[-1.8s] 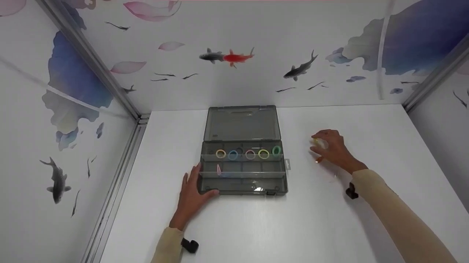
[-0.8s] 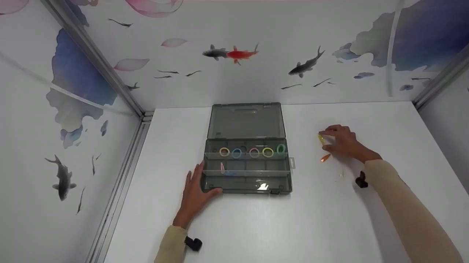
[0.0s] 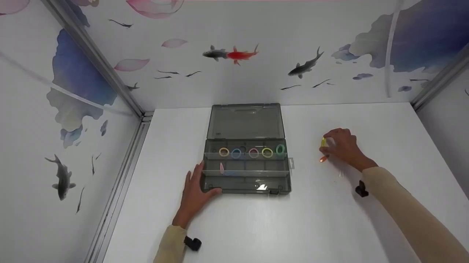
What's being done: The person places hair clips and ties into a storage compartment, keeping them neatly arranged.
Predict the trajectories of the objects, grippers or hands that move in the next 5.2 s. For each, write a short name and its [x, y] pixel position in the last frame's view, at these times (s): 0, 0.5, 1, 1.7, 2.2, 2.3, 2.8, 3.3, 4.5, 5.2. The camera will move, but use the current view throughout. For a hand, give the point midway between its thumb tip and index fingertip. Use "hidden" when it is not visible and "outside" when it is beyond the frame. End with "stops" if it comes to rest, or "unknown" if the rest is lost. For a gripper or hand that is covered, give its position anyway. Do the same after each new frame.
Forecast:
yellow hair clip: [323, 142] [321, 146] [312, 149] [294, 151] [279, 153] [276, 154] [261, 158] [250, 160] [242, 164] [235, 162]
right hand: [324, 144] [324, 147] [314, 151] [296, 153] [280, 156] [277, 157] [263, 161] [252, 163] [247, 162] [277, 155]

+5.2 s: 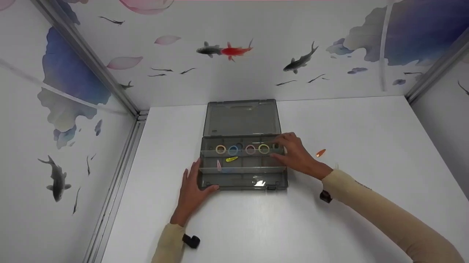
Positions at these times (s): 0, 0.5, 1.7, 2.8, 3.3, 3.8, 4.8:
orange hair clip: [321, 153] [321, 153] [320, 154] [318, 153] [317, 151] [309, 147] [280, 151]
right hand: [273, 151] [292, 151] [323, 157] [323, 155] [322, 153] [315, 150] [284, 154]

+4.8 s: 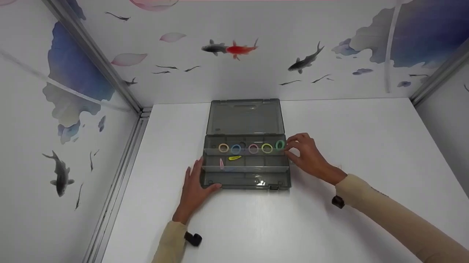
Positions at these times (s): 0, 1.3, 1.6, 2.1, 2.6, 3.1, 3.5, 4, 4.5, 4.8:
orange hair clip: [283, 150] [251, 156] [249, 159] [248, 167] stops
right hand: [287, 154] [256, 160] [253, 160] [251, 163] [263, 159] [284, 158] [302, 162] [328, 167] [341, 171] [343, 171]

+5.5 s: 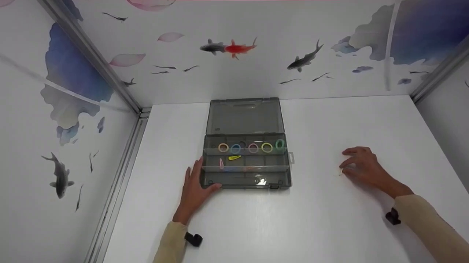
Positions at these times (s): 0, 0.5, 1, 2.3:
cream hair clip: [341, 171] [330, 163] [316, 161] [283, 158]
right hand: [344, 170] [335, 165] [321, 163] [289, 160]

